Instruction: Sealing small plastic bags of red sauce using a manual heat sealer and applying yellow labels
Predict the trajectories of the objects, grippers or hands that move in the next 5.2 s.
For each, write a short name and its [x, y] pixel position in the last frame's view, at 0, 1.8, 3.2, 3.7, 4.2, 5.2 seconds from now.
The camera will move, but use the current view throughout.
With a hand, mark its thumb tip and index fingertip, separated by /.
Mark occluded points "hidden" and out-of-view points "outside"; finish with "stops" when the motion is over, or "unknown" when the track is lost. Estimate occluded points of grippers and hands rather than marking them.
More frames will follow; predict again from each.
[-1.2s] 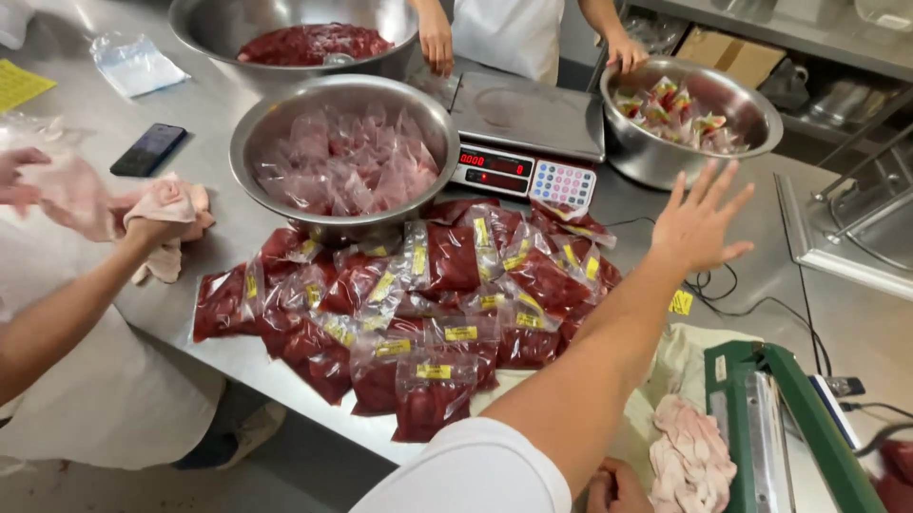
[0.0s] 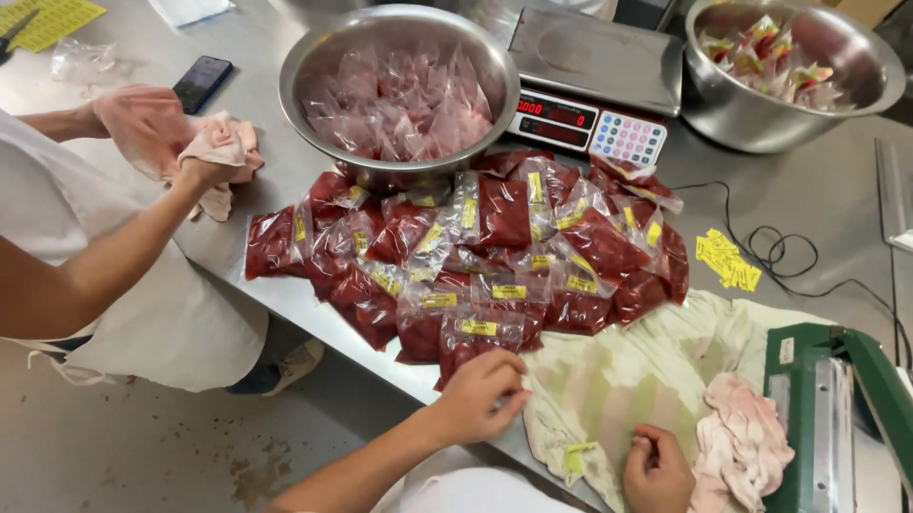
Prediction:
small plastic bag of red sauce: hidden hidden [372, 247] [566, 364] [627, 412] [634, 415]
pink stained rag: [739, 442] [739, 442] [739, 442] [739, 442] [739, 442] [701, 482]
left hand: [527, 393]/[513, 394] [604, 469]/[624, 436] [354, 228]/[342, 223] [540, 348]/[540, 346] [615, 384]/[621, 384] [614, 384]/[617, 383]
right hand: [649, 441]/[638, 430] [771, 371]/[723, 384] [634, 437]/[627, 422] [613, 394]/[615, 355] [680, 422]/[672, 418] [731, 438]/[745, 418]

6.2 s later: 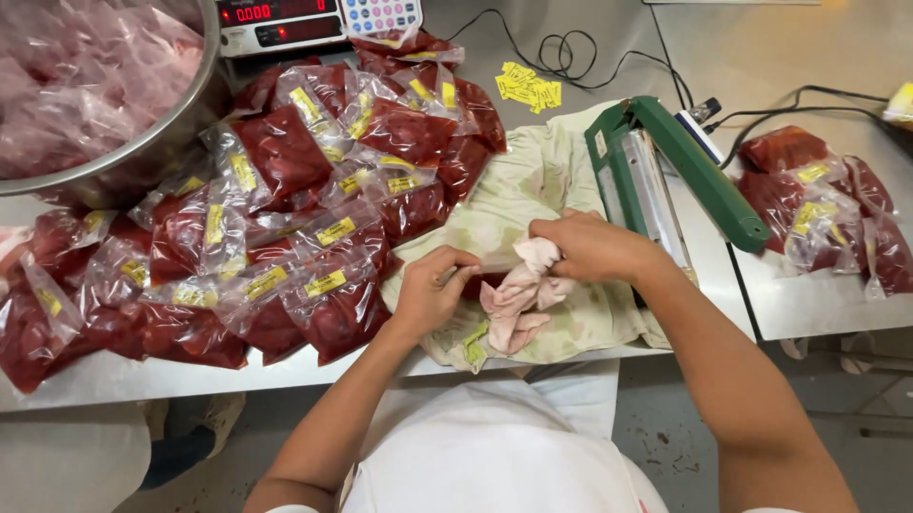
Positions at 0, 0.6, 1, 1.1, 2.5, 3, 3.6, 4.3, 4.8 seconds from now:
small plastic bag of red sauce: [486, 281] [493, 283] [567, 297] [584, 305] [622, 196] [623, 194] stops
pink stained rag: [524, 292] [531, 194] stops
left hand: [478, 264]/[481, 263] [477, 267]/[479, 264] [540, 302]/[567, 280] [559, 309]/[579, 289] [642, 176]/[607, 185] stops
right hand: [556, 269]/[530, 242] [504, 279]/[509, 264] [608, 288]/[611, 303] [628, 293]/[633, 312] [679, 185]/[672, 185] [674, 158]/[677, 175] [668, 167]/[666, 176] [699, 220]/[691, 226] [756, 153]/[755, 140]

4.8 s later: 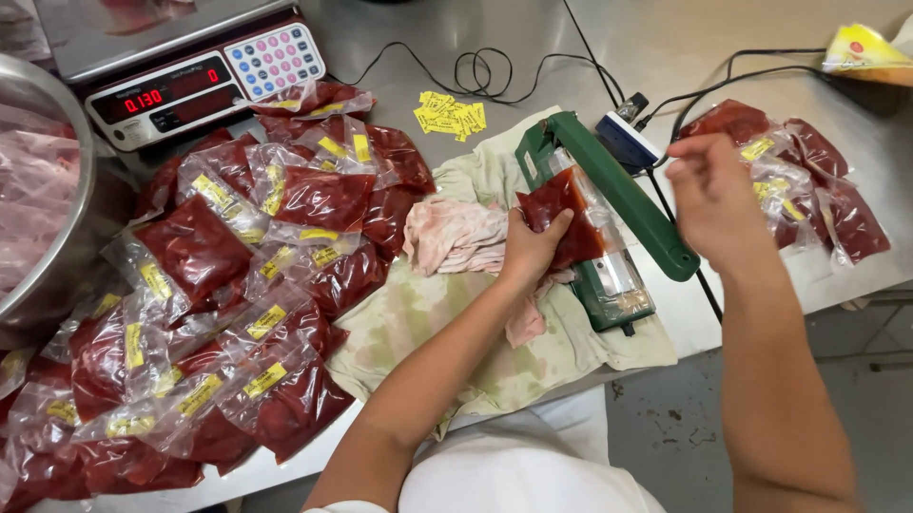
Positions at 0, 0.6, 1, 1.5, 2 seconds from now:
green manual heat sealer: [599, 217] [587, 218] [585, 215] [585, 215] [582, 205]
left hand: [572, 210]/[542, 217] [576, 209]/[544, 217] [552, 199]/[545, 216] [555, 203]/[545, 215] [538, 199]/[544, 202]
right hand: [676, 169]/[673, 155] [643, 210]/[653, 183] [650, 236]/[646, 201] [648, 237]/[644, 202] [614, 200]/[617, 155]

